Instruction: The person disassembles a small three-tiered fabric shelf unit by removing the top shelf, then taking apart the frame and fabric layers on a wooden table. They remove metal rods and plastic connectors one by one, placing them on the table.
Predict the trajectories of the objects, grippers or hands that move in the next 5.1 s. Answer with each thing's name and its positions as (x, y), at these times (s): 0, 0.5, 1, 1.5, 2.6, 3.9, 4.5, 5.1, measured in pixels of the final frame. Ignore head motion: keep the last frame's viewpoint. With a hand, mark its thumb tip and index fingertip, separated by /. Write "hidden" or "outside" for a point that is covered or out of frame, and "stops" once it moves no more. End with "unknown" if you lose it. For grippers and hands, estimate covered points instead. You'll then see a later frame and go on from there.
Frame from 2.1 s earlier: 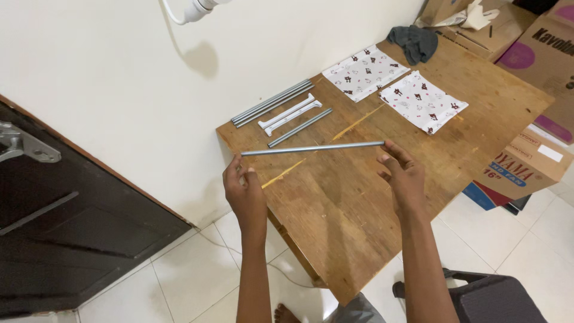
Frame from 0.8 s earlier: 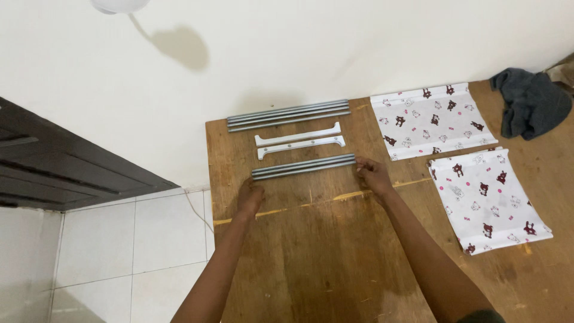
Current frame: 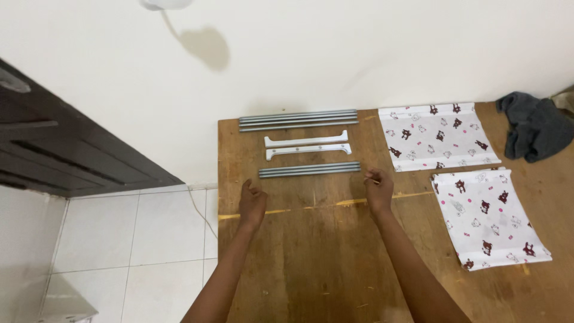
left hand: (262, 195)/(249, 180) (161, 219)/(115, 194) outside outside outside outside outside outside
right hand: (368, 178)/(369, 167) (251, 168)/(260, 161) outside outside outside outside outside unknown

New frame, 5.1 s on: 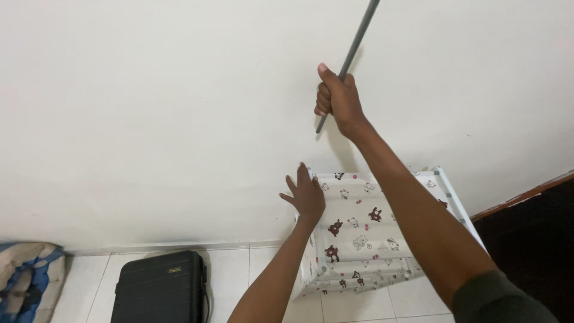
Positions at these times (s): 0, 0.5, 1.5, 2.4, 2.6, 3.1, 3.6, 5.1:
short silver metal rod: (347, 63) (388, 139) outside hidden hidden hidden outside hidden
left hand: (316, 179)/(302, 164) (310, 165)/(315, 164) (540, 285)/(540, 277) unknown
right hand: (323, 72)/(340, 99) (399, 129)/(376, 142) outside unknown

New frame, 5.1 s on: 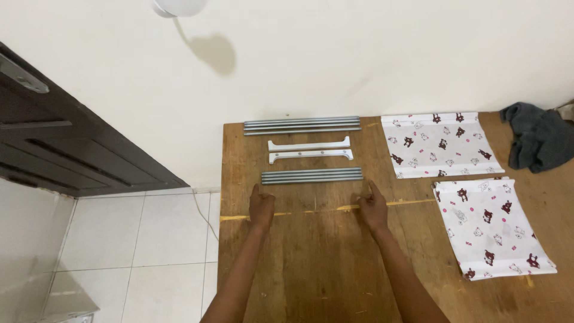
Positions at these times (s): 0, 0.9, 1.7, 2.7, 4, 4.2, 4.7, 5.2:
left hand: (271, 197)/(257, 182) (43, 302)/(42, 293) outside outside outside outside outside outside
right hand: (360, 198)/(370, 179) (202, 214)/(207, 219) outside outside outside outside outside outside

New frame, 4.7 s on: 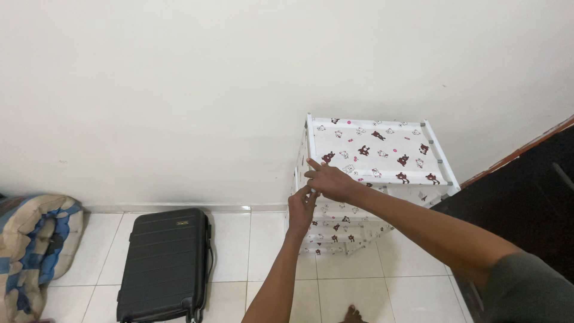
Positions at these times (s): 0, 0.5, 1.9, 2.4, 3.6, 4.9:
bear-print fabric shelf tier with white plastic ends: (378, 153) (373, 151) (347, 156) (347, 153) (338, 177) (335, 176)
left hand: (315, 191)/(314, 188) (317, 191)/(307, 178) (457, 198)/(459, 186) (460, 196)/(466, 180) (443, 119)/(429, 115) (431, 121)/(420, 122)
right hand: (322, 181)/(315, 179) (322, 185)/(315, 162) (454, 197)/(457, 199) (450, 194)/(452, 195) (437, 130)/(433, 122) (425, 125)/(420, 125)

